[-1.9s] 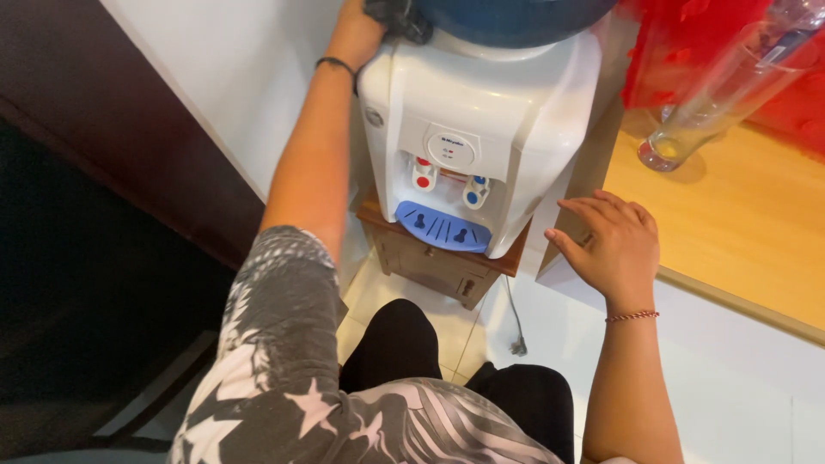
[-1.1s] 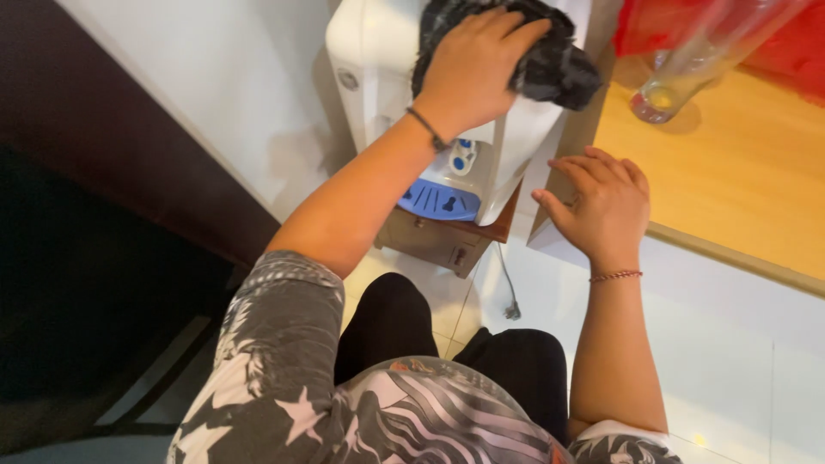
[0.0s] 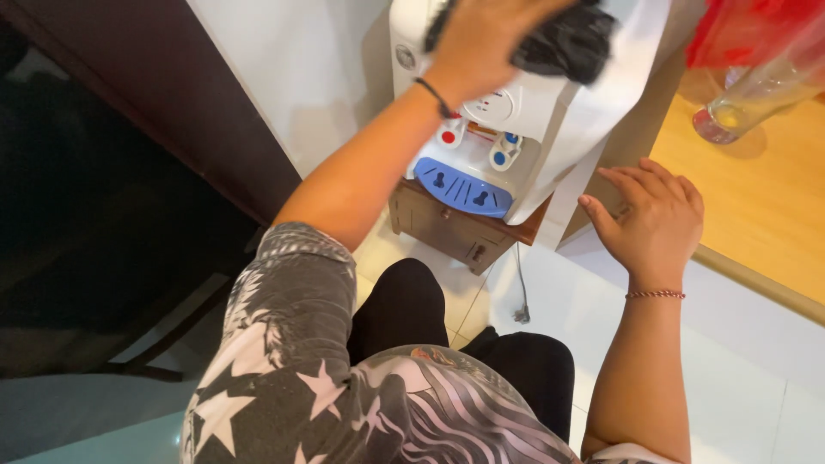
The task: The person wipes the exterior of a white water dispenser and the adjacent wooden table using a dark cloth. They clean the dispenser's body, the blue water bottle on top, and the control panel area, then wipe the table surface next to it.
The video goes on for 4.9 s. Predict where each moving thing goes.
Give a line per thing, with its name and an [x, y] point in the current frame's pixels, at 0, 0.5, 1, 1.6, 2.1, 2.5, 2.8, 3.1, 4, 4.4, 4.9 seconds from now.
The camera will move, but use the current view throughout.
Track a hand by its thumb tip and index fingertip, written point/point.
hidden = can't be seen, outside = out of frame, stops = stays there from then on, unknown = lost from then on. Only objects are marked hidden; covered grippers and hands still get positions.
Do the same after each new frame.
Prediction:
dark checked cloth: [548, 39] [474, 94] [424, 130] [575, 99] [482, 45] [472, 21] [580, 51] [629, 67] [500, 40] [619, 57] [460, 27]
right hand: [584, 200]/[606, 181] [591, 194]/[611, 182] [586, 196]/[604, 183] [565, 140]/[592, 91] [480, 96]/[468, 27] [447, 65]/outside [567, 89]/[596, 29] [618, 98]/[657, 59] [480, 86]/[502, 24] [608, 84]/[637, 52] [444, 69]/[451, 8]

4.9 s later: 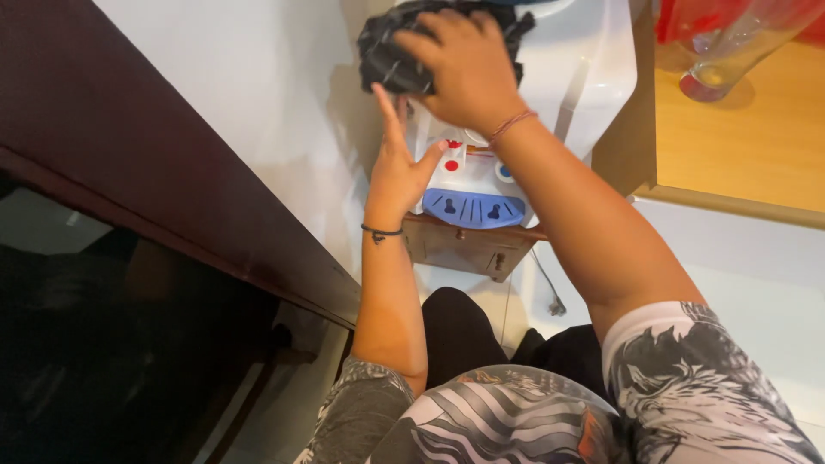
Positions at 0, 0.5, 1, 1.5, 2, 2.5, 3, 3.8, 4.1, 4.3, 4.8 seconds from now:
dark checked cloth: [419, 49] [591, 83] outside outside outside outside [693, 204] [777, 228] [824, 179] [747, 157] outside
left hand: [446, 146]/[375, 86] [437, 144]/[369, 80] [632, 234]/[652, 180] [717, 188]/[726, 148] [709, 185]/[717, 148] [704, 176]/[717, 147] [687, 178]/[718, 147] [708, 175]/[720, 144] [715, 179]/[730, 128] [724, 179]/[738, 113] [719, 181]/[717, 138]
right hand: [415, 92]/[406, 35] [613, 121]/[616, 71] [821, 161]/outside outside [797, 162]/outside [788, 202]/outside [658, 223]/[700, 212] [746, 224]/[803, 252] [778, 191]/outside [712, 181]/[751, 152] [792, 115]/outside

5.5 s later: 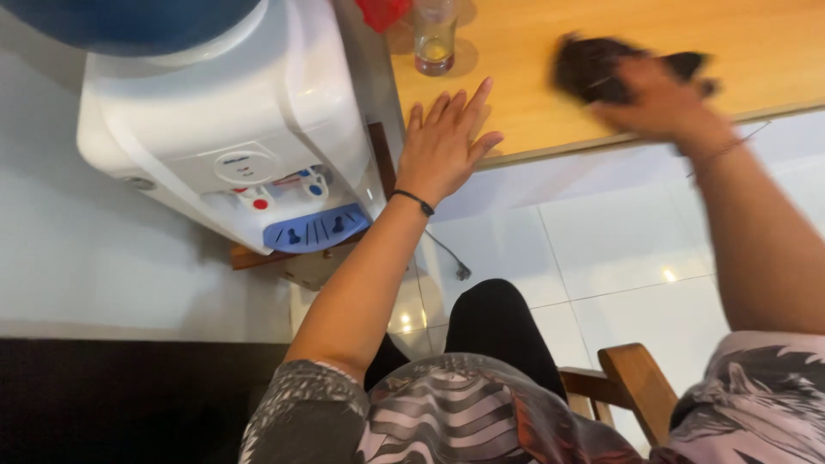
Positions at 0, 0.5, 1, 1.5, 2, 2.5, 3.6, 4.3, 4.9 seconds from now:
dark checked cloth: [612, 71] [539, 130] [596, 27] [516, 82] [413, 75] [226, 112] hidden [203, 109] [325, 38]
left hand: [503, 134]/[487, 80] [511, 141]/[485, 71] [508, 133]/[483, 69] [506, 127]/[469, 53] [240, 121]/[178, 89] [210, 132]/[171, 100] [188, 129]/[156, 102] [168, 144]/[125, 97] [180, 128]/[148, 103]
right hand: [605, 106]/[628, 66] [537, 167]/[557, 120] [567, 51]/[602, 17] [496, 130]/[504, 79] [423, 114]/[421, 82] [216, 161]/[199, 109] unknown

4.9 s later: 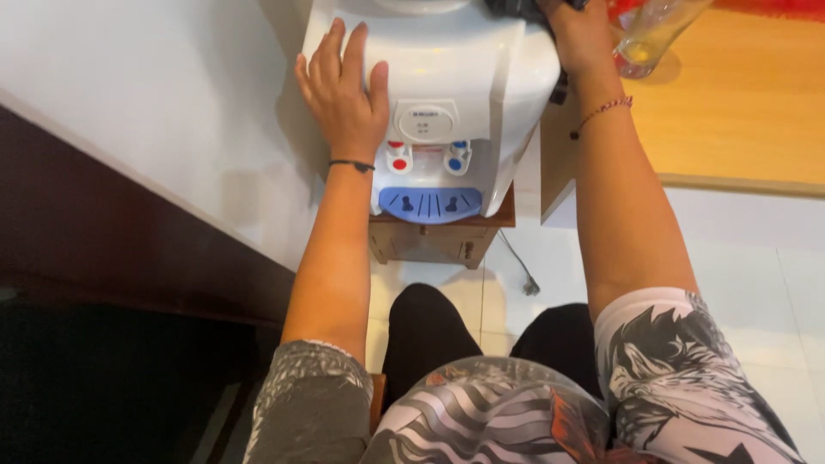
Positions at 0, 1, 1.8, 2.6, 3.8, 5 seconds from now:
dark checked cloth: [531, 13] [452, 62] [808, 111] outside hidden outside
left hand: [381, 62]/[358, 29] [382, 60]/[330, 13] [397, 56]/[344, 11] [686, 178]/[696, 125] [676, 181]/[679, 133] [686, 180]/[688, 132]
right hand: outside [442, 92]/[431, 46] [740, 124]/[781, 119] [793, 43]/outside unknown

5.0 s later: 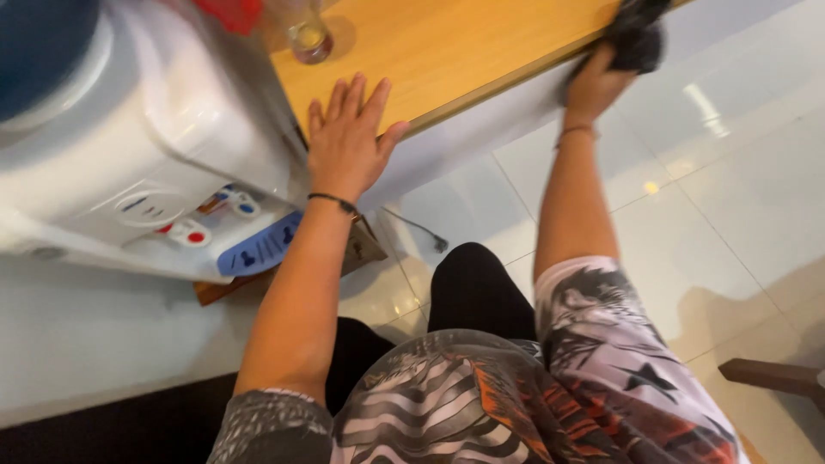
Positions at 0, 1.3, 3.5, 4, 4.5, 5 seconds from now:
dark checked cloth: [632, 39] outside [44, 170] [111, 128] [206, 74] [154, 246]
left hand: [402, 127]/[380, 82] [400, 131]/[374, 79] [98, 184]/outside [71, 200]/outside [64, 196]/outside [217, 261]/[126, 245]
right hand: [604, 46]/[622, 40] [437, 19]/outside outside/[15, 182] [103, 151]/[103, 115] [161, 56]/[195, 39] [175, 236]/[181, 247]

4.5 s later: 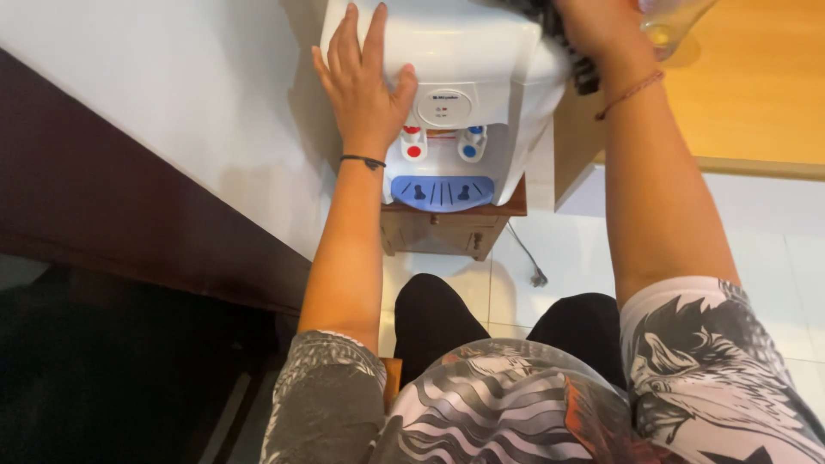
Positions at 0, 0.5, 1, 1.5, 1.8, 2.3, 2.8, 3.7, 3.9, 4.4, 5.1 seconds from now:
dark checked cloth: [561, 28] [459, 150] [327, 32] outside [335, 29] [465, 32] [439, 28] [612, 75] [559, 25] outside [547, 3]
left hand: [412, 66]/[381, 9] [489, 192]/[447, 136] [330, 16]/outside outside outside [499, 54]/[533, 25] [469, 57]/[492, 20] [493, 99]/[498, 56] [430, 39]/[419, 2] [424, 44]/[413, 17] [420, 37]/outside
right hand: outside [497, 153]/[465, 162] [506, 60]/[519, 0] [508, 79]/[524, 18] [510, 71]/[526, 12] [532, 54]/[535, 9] [538, 59]/[531, 14] [620, 84]/[660, 39] [560, 57]/outside outside [533, 26]/outside

